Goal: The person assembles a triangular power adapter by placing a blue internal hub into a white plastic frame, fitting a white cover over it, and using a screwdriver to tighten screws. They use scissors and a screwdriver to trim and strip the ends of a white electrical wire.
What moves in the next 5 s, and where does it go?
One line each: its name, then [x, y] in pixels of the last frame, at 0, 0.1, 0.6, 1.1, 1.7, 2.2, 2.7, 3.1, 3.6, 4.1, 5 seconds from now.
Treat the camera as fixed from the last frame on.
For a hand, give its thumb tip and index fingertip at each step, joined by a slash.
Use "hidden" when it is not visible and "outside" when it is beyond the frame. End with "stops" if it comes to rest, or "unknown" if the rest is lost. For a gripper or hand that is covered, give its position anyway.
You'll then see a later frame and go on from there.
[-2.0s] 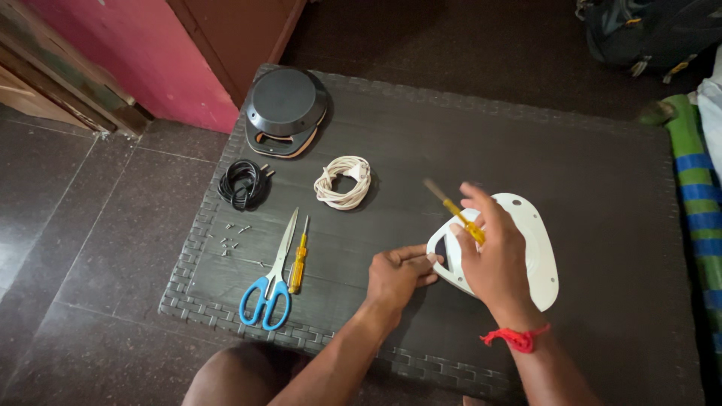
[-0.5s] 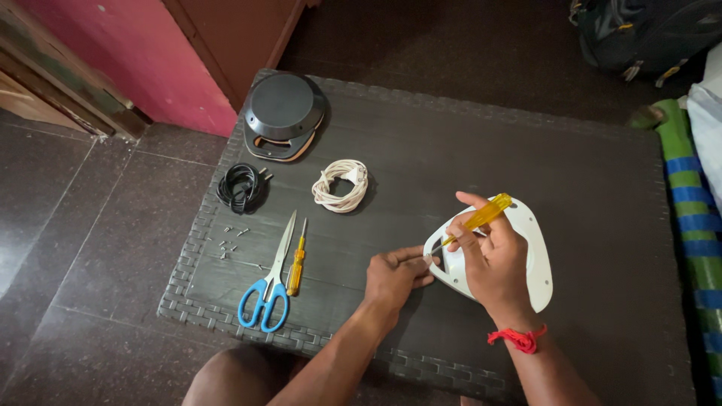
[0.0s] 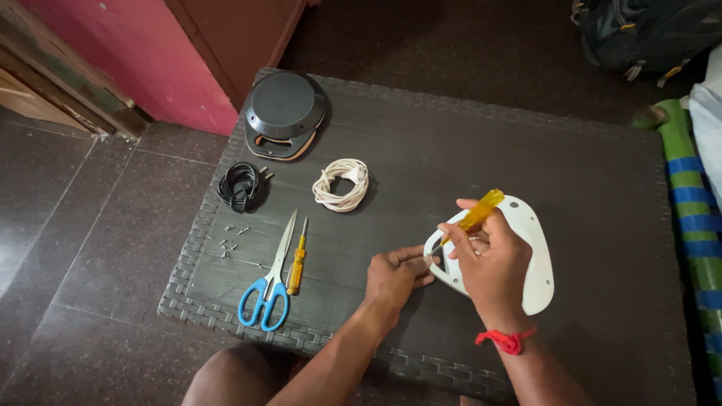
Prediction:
long yellow screwdriver: [468, 221] [466, 221] [470, 223] [460, 224] [431, 233] [429, 232] [450, 223] [444, 221] stops
right hand: [443, 227]/[457, 206] [441, 226]/[461, 205] [447, 223]/[495, 186] [466, 222]/[475, 189] [433, 221]/[445, 203] [443, 224]/[433, 193] [429, 221]/[441, 190] [439, 217]/[445, 194] [438, 220]/[439, 195] [440, 215]/[443, 190] [456, 216]/[435, 186]

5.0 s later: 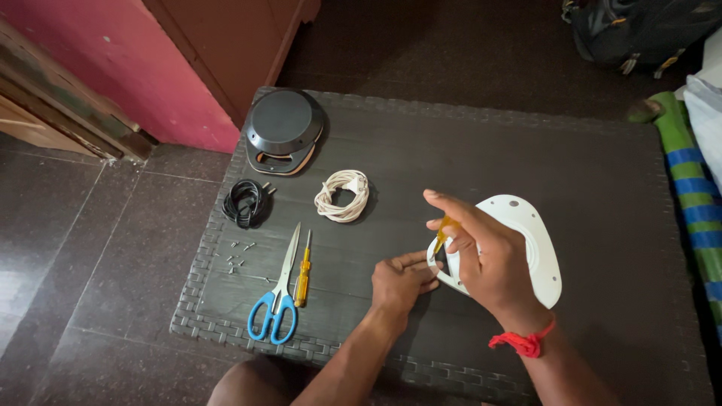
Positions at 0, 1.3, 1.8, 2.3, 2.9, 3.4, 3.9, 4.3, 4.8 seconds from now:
long yellow screwdriver: [443, 235] [445, 234] [443, 228] [457, 231] [443, 236] [452, 235] [470, 222] [365, 227] [140, 270]
left hand: [435, 265]/[435, 256] [434, 264]/[433, 256] [434, 265]/[432, 258] [436, 263]/[434, 258] [434, 265]/[433, 257] [439, 267]/[437, 258] [424, 267]/[403, 232] [342, 232]/[362, 218] [154, 264]/[160, 256]
right hand: [455, 224]/[434, 196] [447, 226]/[432, 205] [426, 232]/[437, 218] [442, 224]/[465, 214] [443, 232]/[438, 216] [445, 227]/[456, 214] [498, 195]/[495, 200] [395, 216]/[394, 223] [247, 268]/[243, 261]

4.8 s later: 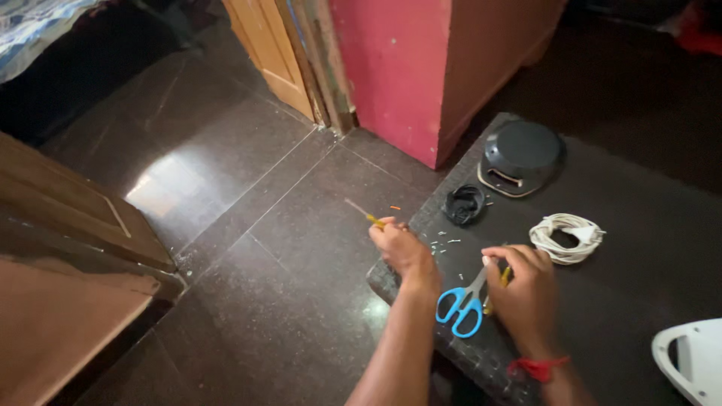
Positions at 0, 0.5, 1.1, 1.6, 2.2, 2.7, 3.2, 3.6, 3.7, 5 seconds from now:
white triangular power adapter: [699, 363] [699, 363] [699, 363] outside [664, 381] [648, 383] [623, 390] [625, 396] [628, 397] [631, 377]
long yellow screwdriver: [377, 222] [367, 219] [398, 208] [613, 291] [669, 289] [681, 294] [647, 306] [642, 307] [644, 308] [629, 305]
small metal screw: hidden hidden hidden hidden hidden hidden [716, 328] [709, 325] [711, 327] outside
left hand: [390, 222]/[394, 218] [380, 219]/[381, 215] [414, 209]/[418, 207] [634, 312]/[602, 310] outside/[675, 314] outside/[695, 311] [707, 338]/[689, 330] [700, 337]/[682, 328] [702, 339]/[684, 328] [686, 320]/[664, 316]
right hand: [490, 261]/[489, 253] [429, 250]/[441, 243] [457, 246]/[459, 245] outside outside outside outside/[719, 326] outside/[714, 321] outside/[713, 322] outside

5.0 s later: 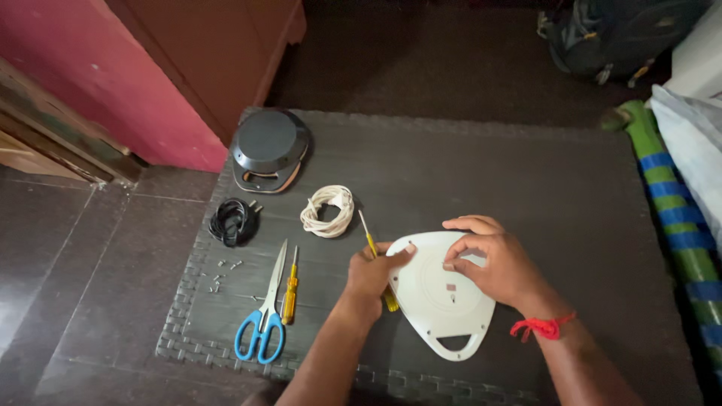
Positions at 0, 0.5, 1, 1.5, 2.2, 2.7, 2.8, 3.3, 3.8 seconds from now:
white triangular power adapter: [442, 291] [441, 299] [439, 299] [433, 303] [453, 282] [446, 289] [447, 283] [445, 287] [410, 322]
long yellow screwdriver: [376, 255] [382, 251] [382, 251] [374, 255] [384, 271] [495, 211] [520, 209] [479, 213] [458, 221]
small metal screw: [444, 266] [422, 245] [418, 243] [408, 248] hidden hidden hidden hidden hidden
left hand: [411, 248]/[405, 249] [420, 254]/[412, 247] [419, 253]/[412, 246] [403, 256]/[397, 253] [363, 214]/[404, 236] [420, 263]/[405, 245] [418, 257]/[408, 240] [409, 256]/[403, 245] [392, 236]/[399, 252]
right hand: [447, 265]/[450, 262] [425, 243]/[427, 238] [423, 242]/[421, 237] [412, 248]/[408, 242] [387, 291]/[395, 275] [495, 205]/[484, 200] [521, 204]/[507, 196] [488, 197]/[468, 185] [451, 223]/[442, 225]

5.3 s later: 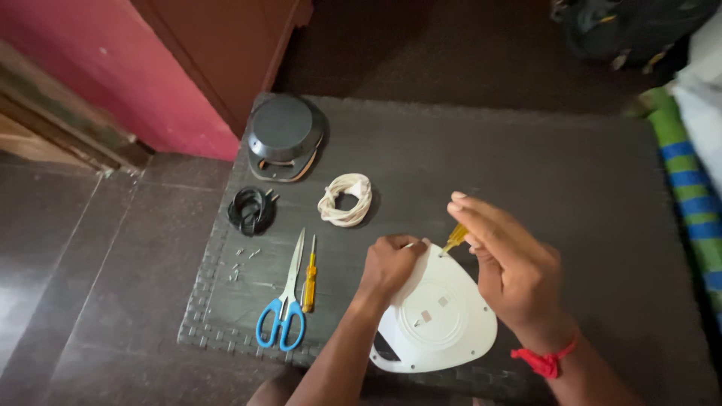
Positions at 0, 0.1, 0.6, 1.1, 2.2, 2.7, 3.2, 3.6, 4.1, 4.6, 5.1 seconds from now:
white triangular power adapter: [434, 314] [440, 314] [449, 316] [449, 309] [460, 308] [461, 312] [468, 311] stops
long yellow screwdriver: [456, 237] [459, 238] [455, 230] [473, 228] [446, 240] [450, 239] [458, 228] [461, 226] [459, 228] [462, 225] [459, 233]
left hand: [422, 242]/[422, 251] [427, 242]/[423, 246] [430, 244]/[421, 256] [420, 230]/[429, 245] [399, 240]/[419, 252] [407, 245]/[426, 248] [450, 272]/[440, 249] stops
right hand: [474, 230]/[462, 207] [480, 233]/[460, 207] [455, 230]/[453, 216] [474, 221]/[472, 196] [442, 247]/[445, 229] [460, 236]/[445, 205] [469, 224]/[453, 195] [448, 230]/[461, 213] [463, 227]/[446, 198] [448, 230]/[465, 215] [464, 234]/[447, 204]

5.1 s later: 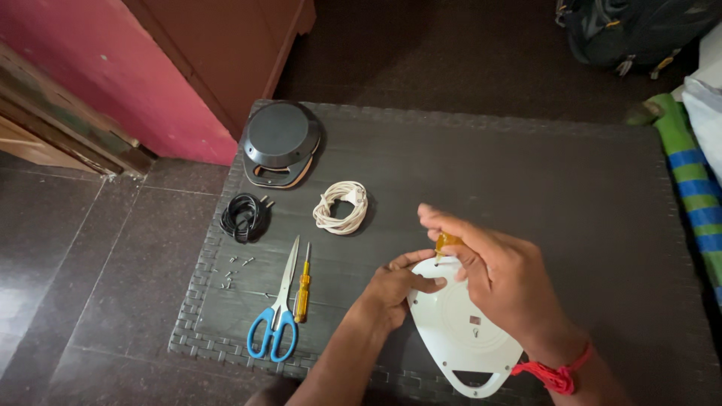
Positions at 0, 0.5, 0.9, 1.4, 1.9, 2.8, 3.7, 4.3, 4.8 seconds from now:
white triangular power adapter: [465, 323] [465, 322] [467, 324] [467, 322] [467, 321] [467, 321] [467, 319] [467, 316] [461, 308]
long yellow screwdriver: [444, 244] [457, 233] [447, 251] [467, 236] [448, 238] [447, 236] [447, 230] [458, 232] [459, 231]
left hand: [441, 282]/[436, 254] [442, 282]/[434, 255] [443, 283]/[437, 257] [443, 281]/[435, 256] [444, 281]/[435, 255] [444, 280]/[437, 254] [444, 276]/[435, 254] [447, 276]/[435, 250] [411, 226]/[413, 233]
right hand: [450, 245]/[432, 215] [444, 234]/[463, 214] [448, 260]/[426, 231] [451, 230]/[475, 222] [450, 245]/[435, 227] [447, 239]/[432, 199] [442, 233]/[446, 221] [439, 226]/[470, 226] [439, 233]/[471, 226]

